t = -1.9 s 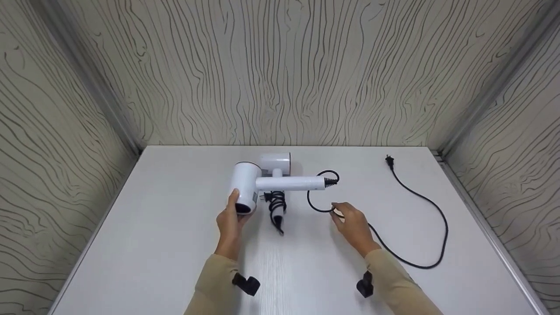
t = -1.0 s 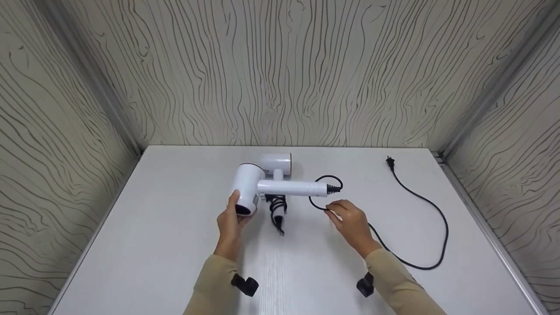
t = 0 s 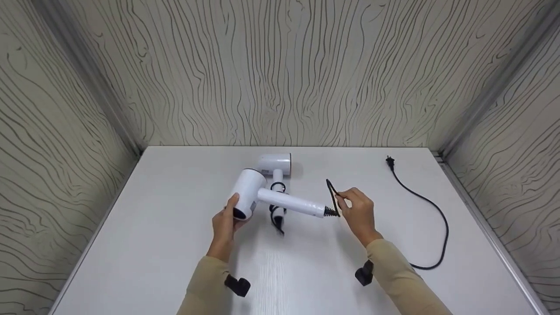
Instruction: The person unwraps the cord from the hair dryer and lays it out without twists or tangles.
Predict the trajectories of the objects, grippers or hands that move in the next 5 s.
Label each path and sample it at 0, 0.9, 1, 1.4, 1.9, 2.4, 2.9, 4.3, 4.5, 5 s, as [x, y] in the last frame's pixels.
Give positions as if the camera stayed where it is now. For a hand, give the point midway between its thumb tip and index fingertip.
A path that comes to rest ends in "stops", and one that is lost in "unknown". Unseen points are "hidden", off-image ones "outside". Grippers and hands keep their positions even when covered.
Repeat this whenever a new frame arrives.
white hair dryer: [272, 197] [255, 191] [252, 189] [245, 182] [241, 182] [243, 187] [252, 189] [302, 211] [308, 214] [320, 220]
black power cord: [415, 266] [424, 268] [425, 268] [427, 268] [428, 267] [433, 265] [433, 267] [436, 265] stops
left hand: [245, 207] [228, 203] [225, 202] [217, 197] [210, 195] [215, 197] [225, 194] [277, 205] [283, 208] [295, 213]
right hand: [343, 202] [354, 205] [355, 205] [361, 210] [369, 214] [378, 212] [373, 213] [373, 214] [371, 213] [368, 215]

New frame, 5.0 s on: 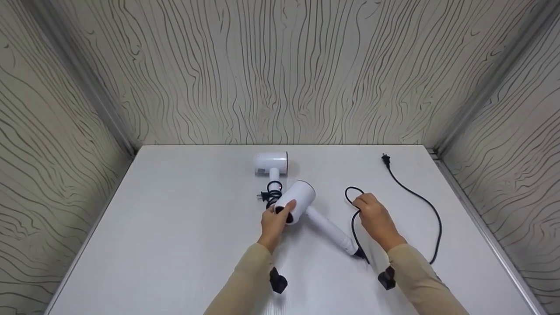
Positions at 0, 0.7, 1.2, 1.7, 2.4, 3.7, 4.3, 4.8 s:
white hair dryer: [317, 219] [324, 220] [325, 220] [327, 217] [329, 214] stops
left hand: [292, 211] [301, 213] [301, 214] [304, 212] [302, 211] [302, 218] [300, 241] [294, 247]
right hand: [364, 213] [365, 216] [363, 219] [366, 224] [373, 227] [360, 231] [358, 236] [357, 238]

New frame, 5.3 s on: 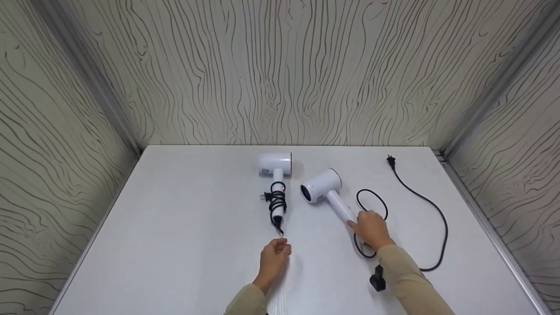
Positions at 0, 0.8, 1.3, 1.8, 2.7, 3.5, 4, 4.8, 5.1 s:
white hair dryer: [335, 200] [338, 185] [337, 177] stops
black power cord: [426, 270] [418, 268] [412, 263] [414, 263] [431, 266] [433, 269] [427, 273] [419, 222] [420, 225]
left hand: [296, 250] [298, 252] [298, 253] [299, 253] [322, 246] [360, 256] [360, 256] [361, 261] [364, 264]
right hand: [361, 232] [356, 216] [351, 207] [350, 204] [363, 225] [380, 234] [386, 255] [425, 240] [431, 243]

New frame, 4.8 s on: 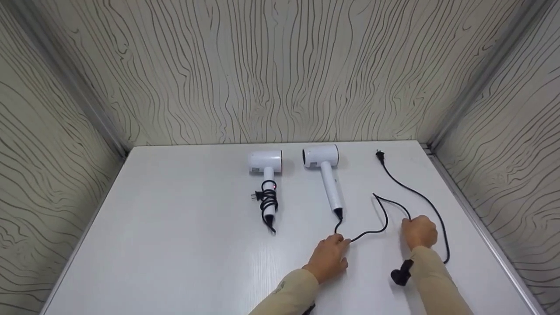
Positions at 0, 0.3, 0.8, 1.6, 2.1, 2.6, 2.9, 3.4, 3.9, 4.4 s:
black power cord: [409, 215] [410, 218] [411, 229] [407, 222] [408, 223] [407, 221] stops
left hand: [353, 256] [356, 259] [356, 258] [336, 246] [304, 239] [284, 240] [278, 239] stops
right hand: [415, 233] [420, 236] [390, 228] [383, 220] [384, 214] [363, 215] [352, 220] [338, 232] [338, 228] [347, 227]

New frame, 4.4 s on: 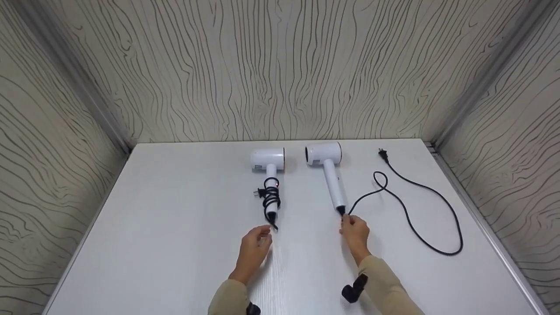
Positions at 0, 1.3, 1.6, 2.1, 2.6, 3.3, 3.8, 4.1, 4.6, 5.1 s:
left hand: [277, 238] [274, 238] [272, 238] [259, 230] [250, 228] stops
right hand: [349, 225] [355, 217] [339, 216] [313, 220] [289, 215] [278, 212] [278, 212] [284, 214] [285, 209] [286, 207]

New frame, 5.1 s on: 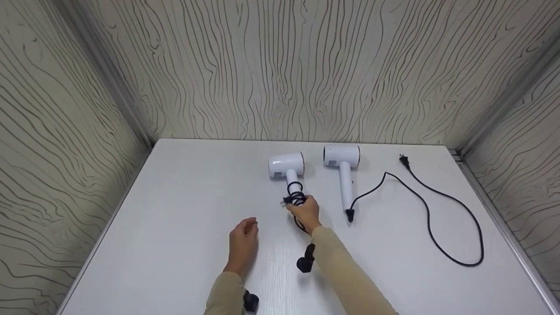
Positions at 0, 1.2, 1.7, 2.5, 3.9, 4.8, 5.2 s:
white hair dryer with wrapped cord: [293, 182] [296, 186] [301, 182] [306, 178] [288, 184] [282, 192] [280, 193]
left hand: [264, 230] [264, 231] [263, 228] [257, 213] [254, 191] [253, 197] [251, 197]
right hand: [301, 208] [306, 211] [311, 208] [321, 205] [314, 207] [307, 215] [308, 204]

